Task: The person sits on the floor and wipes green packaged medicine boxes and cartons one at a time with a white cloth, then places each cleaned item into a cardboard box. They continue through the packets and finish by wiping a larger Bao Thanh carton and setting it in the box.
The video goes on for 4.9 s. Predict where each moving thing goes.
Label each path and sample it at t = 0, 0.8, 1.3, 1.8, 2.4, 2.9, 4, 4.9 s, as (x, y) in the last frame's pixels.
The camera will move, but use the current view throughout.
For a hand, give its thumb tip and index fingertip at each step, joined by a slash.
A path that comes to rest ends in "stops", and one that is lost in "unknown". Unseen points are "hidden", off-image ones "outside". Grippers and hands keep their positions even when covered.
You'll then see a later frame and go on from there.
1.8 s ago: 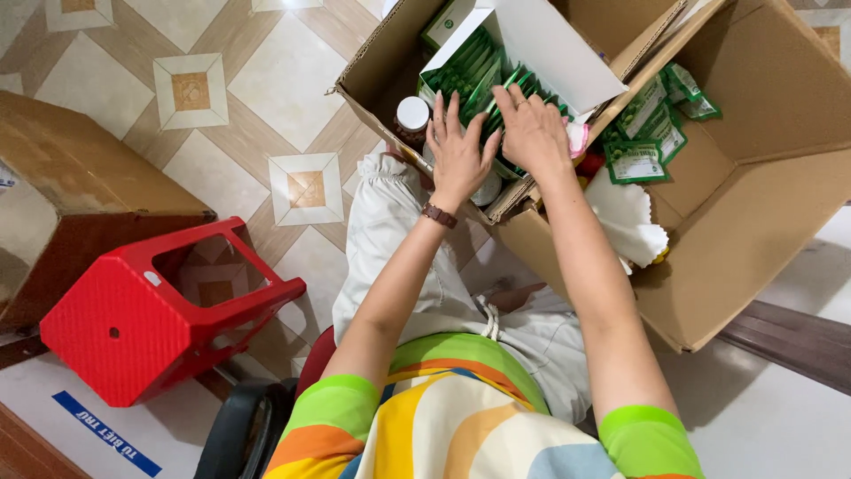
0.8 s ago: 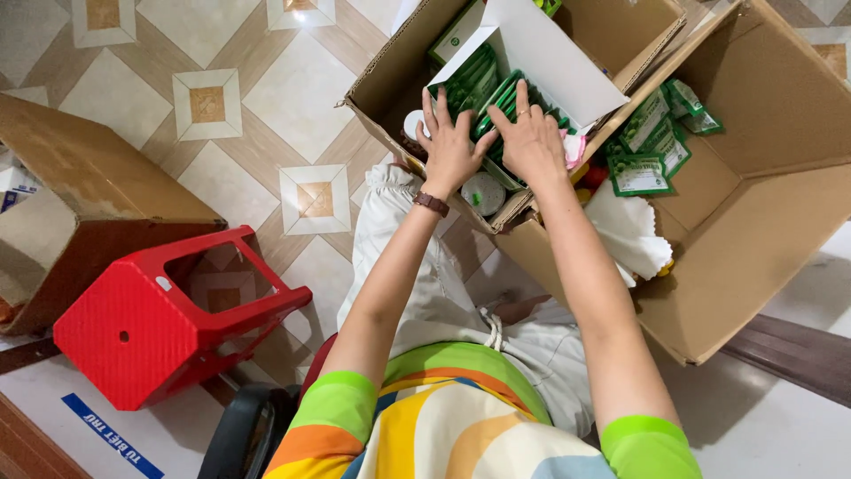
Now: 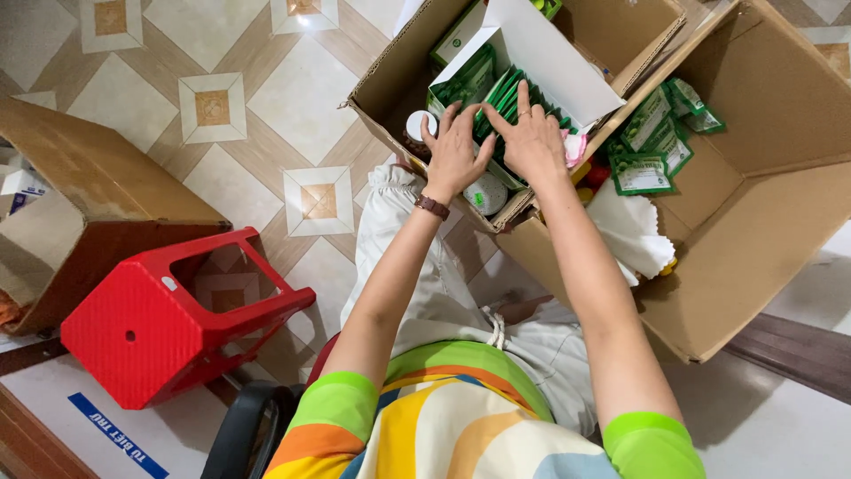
white cloth with pink trim: (573, 149) (573, 149) (573, 149) (573, 149) (546, 142) (702, 210) (640, 178) (634, 265)
green medicine sachet: (641, 176) (641, 176) (641, 176) (641, 176) (641, 176) (641, 176) (625, 162) (563, 215)
left hand: (494, 140)/(475, 104) (485, 125)/(468, 117) (492, 127)/(482, 106) (472, 101)/(456, 73) (469, 97)/(469, 67) (563, 159)/(576, 133) (598, 215)/(607, 198) (539, 202)/(572, 187)
right hand: (518, 136)/(484, 102) (515, 135)/(480, 98) (510, 133)/(480, 106) (515, 133)/(480, 105) (548, 113)/(546, 72) (747, 194)/(703, 170) (637, 167)/(640, 166) (591, 251)/(621, 229)

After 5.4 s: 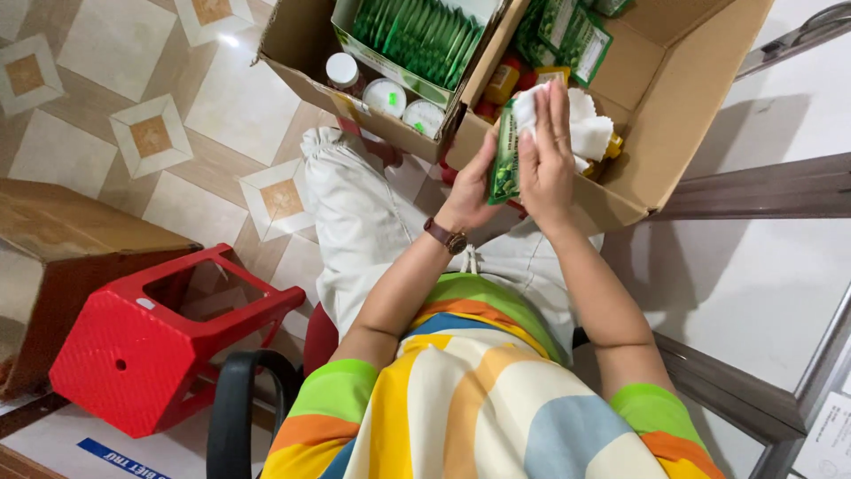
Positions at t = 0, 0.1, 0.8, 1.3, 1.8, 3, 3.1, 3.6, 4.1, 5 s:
white cloth with pink trim: (532, 112) (533, 115) (465, 157) (551, 123) (510, 132) (551, 153) (550, 152) (548, 155) stops
green medicine sachet: (507, 153) (509, 154) (488, 101) (492, 116) (502, 145) outside outside outside outside outside
left hand: (482, 131)/(514, 117) (496, 140)/(518, 115) (418, 99)/(505, 86) (457, 108)/(479, 93) (491, 146)/(506, 128) (366, 19)/(350, 4) outside outside outside outside
right hand: (521, 132)/(533, 90) (530, 130)/(543, 91) (458, 182)/(451, 149) (542, 116)/(539, 97) (504, 144)/(519, 101) (560, 121)/(560, 123) (557, 121)/(558, 125) (556, 125)/(557, 126) stops

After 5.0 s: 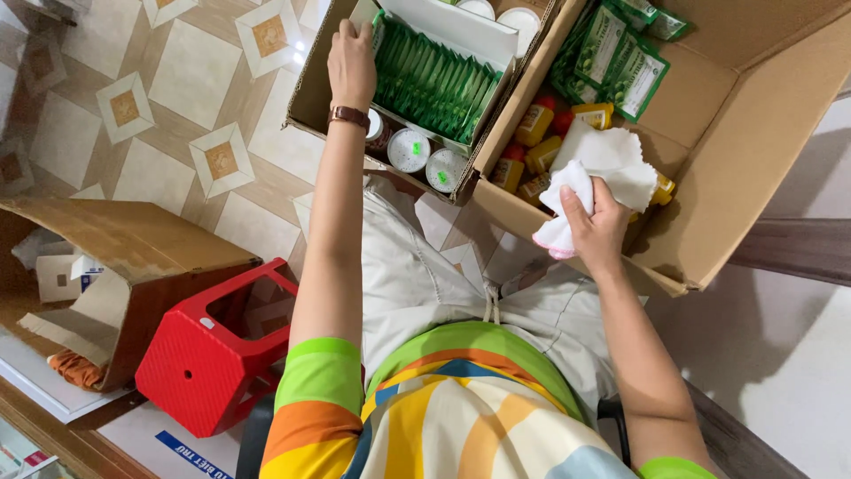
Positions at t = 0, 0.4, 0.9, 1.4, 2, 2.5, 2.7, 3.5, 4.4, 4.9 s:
white cloth with pink trim: (565, 209) (563, 210) (559, 205) (618, 176) (635, 124) (637, 108) (644, 150) (591, 215) (475, 220) (535, 204)
green medicine sachet: (378, 32) (389, 51) hidden hidden hidden hidden hidden hidden hidden hidden
green medicine sachet: (600, 45) (600, 45) (600, 45) (600, 45) (613, 58) (629, 75) (620, 87) (523, 191) (499, 196) (493, 197)
left hand: (356, 47)/(364, 24) (376, 56)/(379, 59) (412, 100)/(414, 77) (574, 172)/(572, 148) (583, 161)/(576, 153) (583, 163)/(574, 158) (578, 153)/(570, 143) (510, 203)/(527, 173) (454, 192)/(511, 166) (471, 185)/(508, 164)
right hand: (565, 187)/(570, 181) (560, 188)/(567, 180) (558, 187)/(566, 182) (614, 169)/(620, 135) (596, 102)/(595, 82) (639, 109)/(646, 84) (639, 146)/(642, 100) (577, 216)/(625, 170) (468, 246)/(469, 209) (529, 212)/(539, 178)

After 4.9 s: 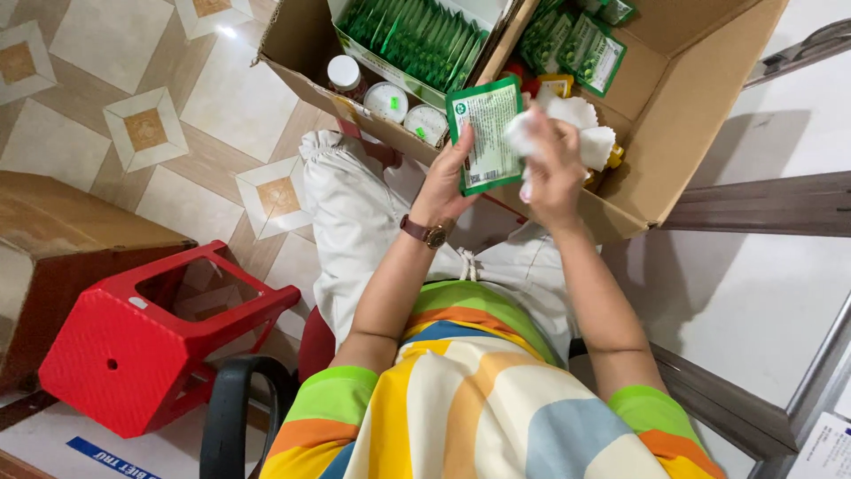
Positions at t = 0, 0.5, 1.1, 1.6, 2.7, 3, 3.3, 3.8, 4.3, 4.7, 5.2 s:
white cloth with pink trim: (525, 144) (469, 161) (511, 115) (456, 180) (572, 140) (570, 139) stops
green medicine sachet: (487, 136) (490, 128) (491, 153) (449, 124) outside outside outside outside outside hidden hidden
left hand: (464, 124)/(497, 107) (475, 126)/(502, 93) (461, 135)/(507, 124) (407, 114)/(456, 80) (346, 25)/(328, 11) (358, 7)/outside (369, 6)/outside (368, 7)/outside (371, 14)/outside (383, 10)/outside (430, 49)/(427, 50)
right hand: (520, 151)/(529, 119) (462, 191)/(457, 155) (508, 139)/(516, 102) (448, 199)/(440, 177) (574, 121)/(576, 112) (571, 123)/(571, 117) stops

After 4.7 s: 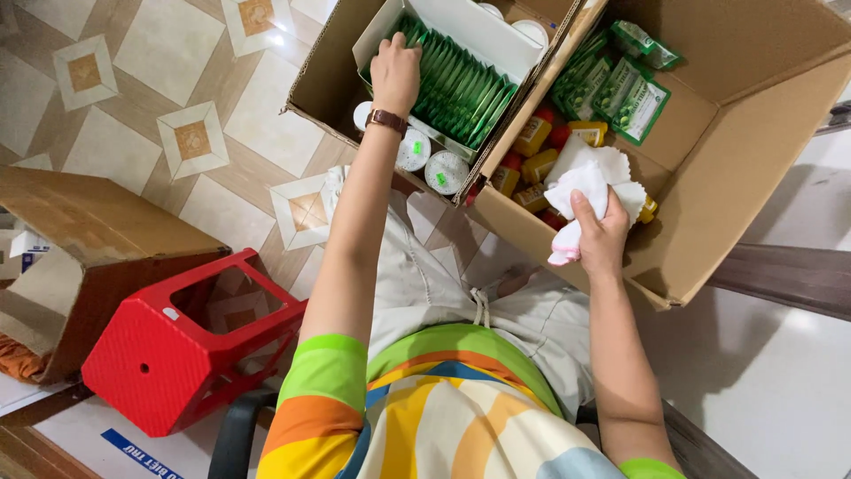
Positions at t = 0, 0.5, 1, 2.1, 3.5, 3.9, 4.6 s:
green and white Bao Thanh carton: (452, 80) (452, 80) (452, 80) (452, 80) (459, 83) (474, 108) (554, 193)
white cloth with pink trim: (574, 208) (578, 209) (580, 204) (595, 197) (554, 163) hidden hidden
left hand: (409, 60)/(416, 49) (442, 119)/(440, 118) (465, 98)/(436, 63) (399, 215)/(392, 194) (382, 52)/(378, 61) (361, 67)/(358, 65) (458, 218)/(468, 185)
right hand: (576, 194)/(578, 182) (579, 199)/(582, 186) (577, 195)/(578, 188) (600, 183)/(600, 175) (547, 53)/(558, 58) unknown

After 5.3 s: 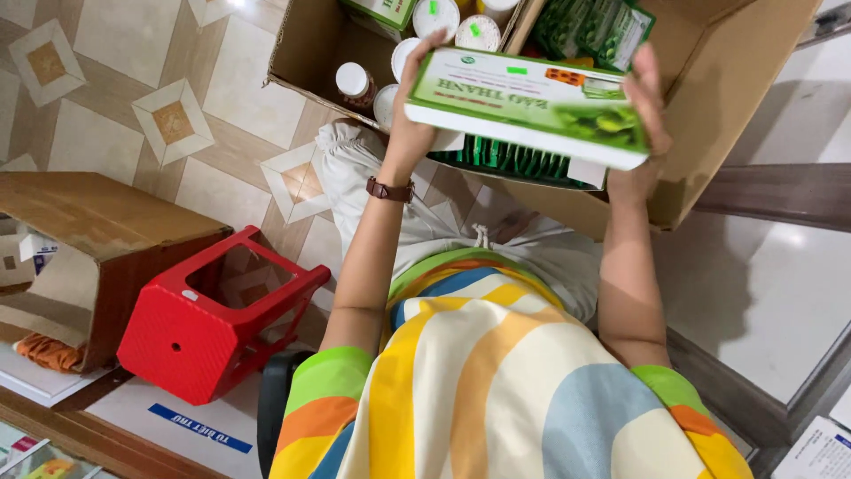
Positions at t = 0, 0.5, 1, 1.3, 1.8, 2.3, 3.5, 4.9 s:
green and white Bao Thanh carton: (527, 113) (523, 112) (522, 110) (523, 109) (520, 111) (526, 120) (533, 126) outside
left hand: (456, 91)/(451, 43) (438, 98)/(442, 75) (439, 155)/(437, 131) (433, 147)/(430, 129) (437, 148)/(422, 116) (452, 168)/(450, 141) (448, 143)/(432, 103) (388, 6)/(359, 33)
right hand: (622, 112)/(635, 78) (583, 192)/(599, 131) (567, 179)/(592, 143) (561, 183)/(584, 148) (562, 184)/(576, 158) (556, 187)/(566, 166) (591, 172)/(616, 145) (484, 162)/(504, 133)

